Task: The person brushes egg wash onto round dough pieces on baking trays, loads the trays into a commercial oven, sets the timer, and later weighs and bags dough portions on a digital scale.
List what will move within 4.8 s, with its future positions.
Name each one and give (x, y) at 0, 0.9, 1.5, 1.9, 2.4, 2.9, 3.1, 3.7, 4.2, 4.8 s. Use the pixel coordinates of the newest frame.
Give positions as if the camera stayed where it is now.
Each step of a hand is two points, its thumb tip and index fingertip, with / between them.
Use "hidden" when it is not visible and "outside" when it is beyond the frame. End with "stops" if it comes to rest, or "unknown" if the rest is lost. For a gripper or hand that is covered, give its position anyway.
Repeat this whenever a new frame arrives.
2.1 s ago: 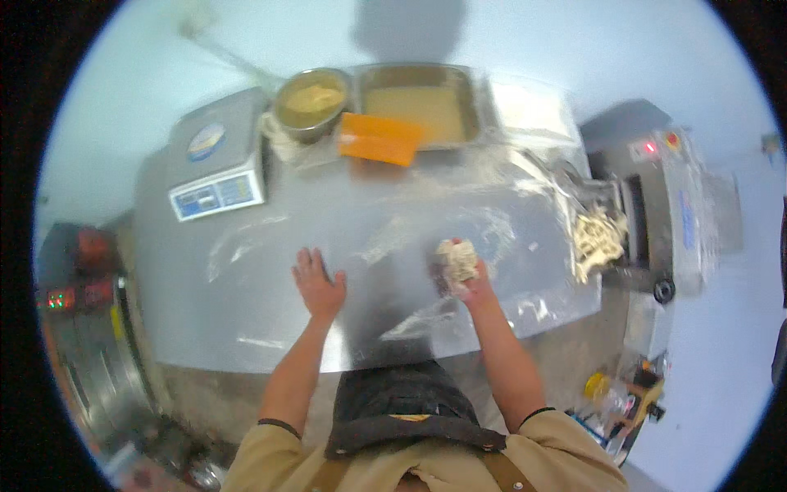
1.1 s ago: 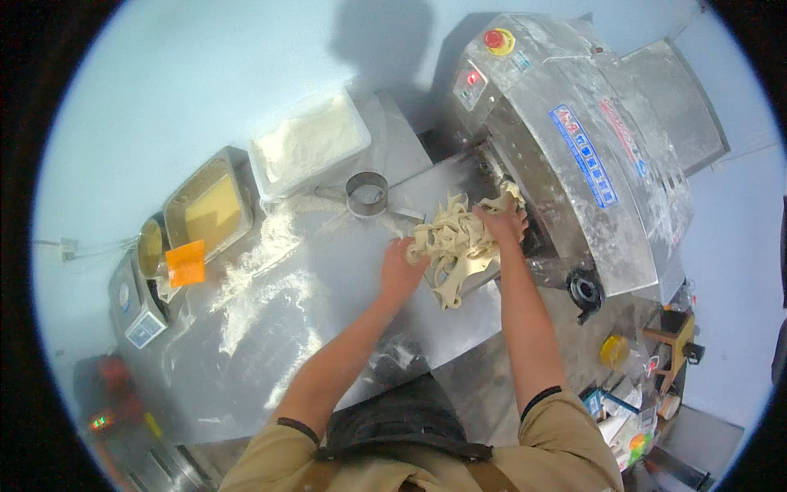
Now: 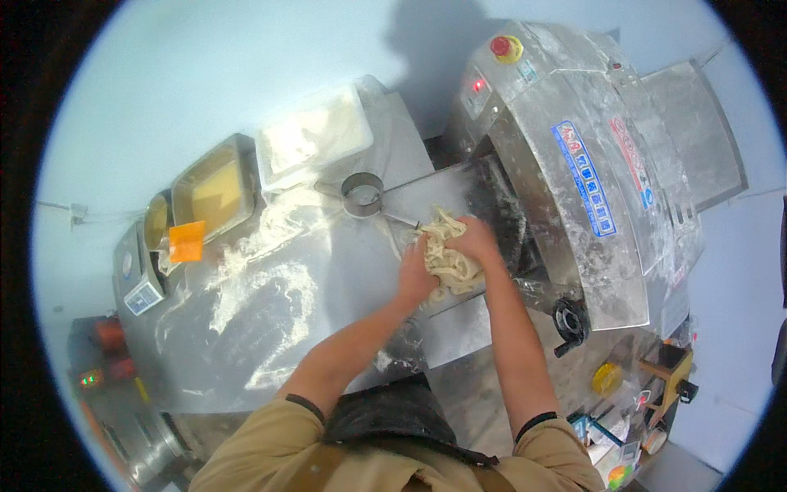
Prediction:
pile of dough trimmings: (449, 252) (247, 362) (116, 287) (131, 276) (125, 282) (125, 282) (125, 282) hidden hidden hidden
left hand: (442, 277)/(425, 235) (262, 374)/(224, 350) (114, 293)/(104, 275) (130, 283)/(124, 271) (132, 310)/(124, 302) (245, 377)/(247, 373) (336, 405)/(339, 399) (413, 385)/(405, 383) (635, 325)/(633, 321) (614, 295)/(609, 294)
right hand: (445, 245)/(454, 224) (245, 345)/(244, 329) (109, 267)/(114, 273) (125, 263)/(130, 251) (194, 319)/(197, 316) (331, 439)/(334, 431) (383, 459)/(388, 450) (459, 479)/(454, 479) (558, 434)/(552, 436) (658, 378)/(655, 379)

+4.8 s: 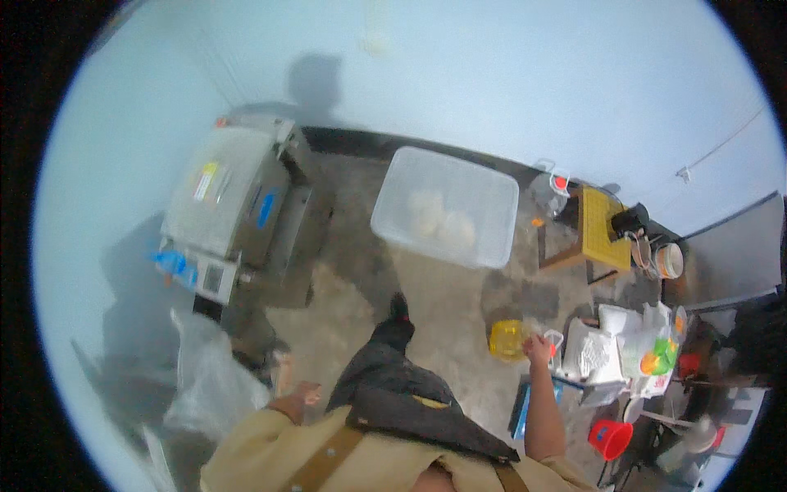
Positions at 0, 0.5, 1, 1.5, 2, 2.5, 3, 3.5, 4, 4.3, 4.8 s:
translucent plastic bin lid: (446, 205) (446, 205) (445, 207) (442, 197) (447, 186) (446, 168) (447, 186) (448, 183) (446, 167) stops
left hand: (330, 371)/(329, 373) (363, 242)/(359, 242) (374, 236)/(362, 234) (369, 223)/(364, 221) (375, 196)/(368, 199) (369, 174)/(363, 181) (366, 190)/(360, 198) (368, 182)/(362, 185) (385, 152)/(384, 153) (396, 187)/(391, 181) (430, 220)/(428, 212)
right hand: (527, 336)/(526, 338) (502, 287)/(501, 289) (503, 280)/(513, 280) (526, 278)/(529, 280) (536, 236)/(534, 248) (547, 225)/(544, 235) (548, 234)/(545, 247) (542, 227)/(537, 234) (516, 184)/(515, 187) (470, 223)/(480, 223) (458, 233)/(463, 236)

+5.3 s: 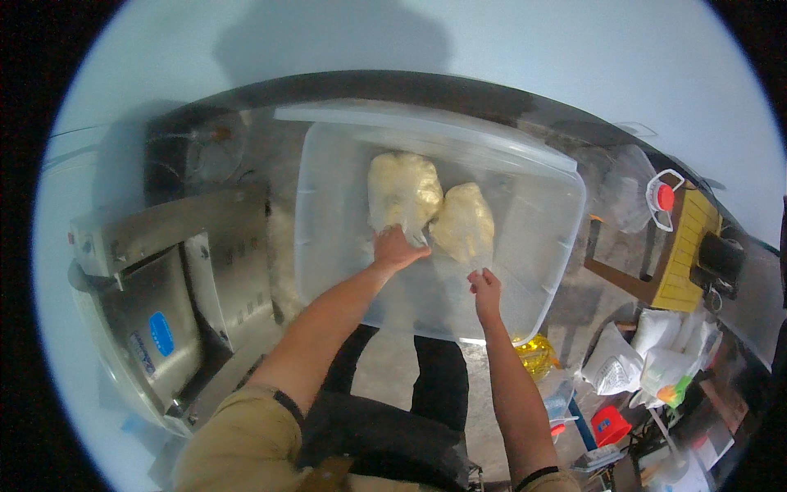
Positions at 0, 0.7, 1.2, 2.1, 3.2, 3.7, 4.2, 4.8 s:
clear plastic bag of dough: (403, 193) (405, 195) (385, 263) outside outside outside outside outside
clear plastic bag of dough: (464, 224) (465, 230) (482, 298) (376, 440) outside outside outside outside
left hand: (425, 248)/(401, 232) (408, 231)/(398, 233) (368, 288)/(365, 297) outside outside outside outside outside
right hand: (473, 275)/(474, 280) (457, 296)/(465, 299) (500, 340)/(505, 343) (379, 484)/(378, 479) outside outside outside outside

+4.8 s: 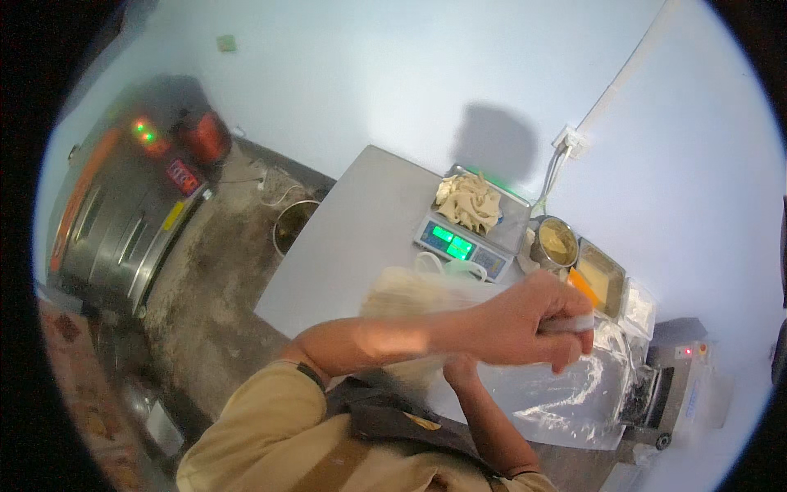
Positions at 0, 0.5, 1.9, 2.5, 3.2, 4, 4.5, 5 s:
clear plastic bag of dough: (412, 314) (483, 198) (510, 208) stops
left hand: (572, 360)/(575, 353) (603, 115)/(591, 140) (376, 237)/(379, 239) (381, 306)/(383, 311) (413, 285)/(409, 272) (459, 390)/(442, 374) (428, 387)/(420, 367) (433, 351)/(430, 353)
right hand: (457, 330)/(464, 311) (530, 158)/(521, 151) (519, 203)/(520, 197) (545, 230)/(551, 224) (505, 246)/(529, 233) (438, 366)/(433, 360) (431, 323)/(426, 311) (413, 328)/(418, 318)

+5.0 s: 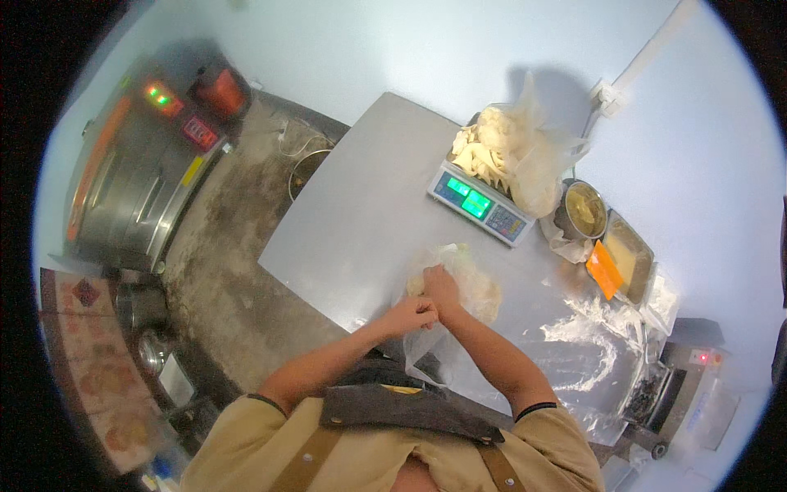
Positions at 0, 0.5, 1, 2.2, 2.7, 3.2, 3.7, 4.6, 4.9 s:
clear plastic bag of dough: (457, 293) (443, 307) (441, 311) (437, 314) (435, 313) (435, 313) (435, 313) (435, 309) (434, 317)
left hand: (435, 314)/(433, 315) (431, 317)/(431, 297) (433, 308)/(434, 295) (421, 327)/(426, 318) (395, 198)/(397, 199) (431, 166)/(438, 177) (414, 198)/(413, 197) (395, 311)/(392, 311) (407, 372)/(406, 366)
right hand: (420, 286)/(427, 275) (418, 300)/(428, 287) (412, 312)/(421, 304) (505, 230)/(508, 219) (533, 252)/(526, 253) (539, 226)/(523, 220) (520, 260)/(514, 261) (469, 347)/(472, 344) (446, 363)/(472, 343)

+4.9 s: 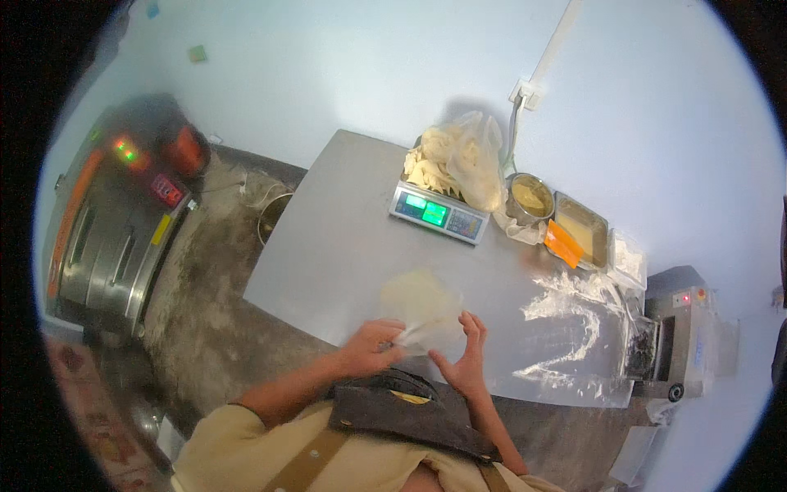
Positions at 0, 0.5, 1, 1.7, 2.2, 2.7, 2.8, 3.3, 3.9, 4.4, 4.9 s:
clear plastic bag of dough: (418, 307) (386, 366) (502, 451) outside outside (655, 480) (658, 484) (663, 486) (674, 474) (686, 462) (678, 469)
left hand: (406, 354)/(403, 350) (473, 448)/(461, 438) (526, 465)/(530, 460) outside outside (666, 489)/(665, 487) (673, 485)/(671, 483) (678, 487)/(676, 487) (688, 482)/(687, 484) (695, 462)/(693, 462) (697, 467)/(696, 468)
right hand: (439, 347)/(458, 322) (400, 381)/(424, 356) (495, 446)/(514, 434) outside outside outside outside outside/(637, 491) (682, 478)/(678, 475) (670, 478)/(668, 477) (676, 473)/(677, 466)

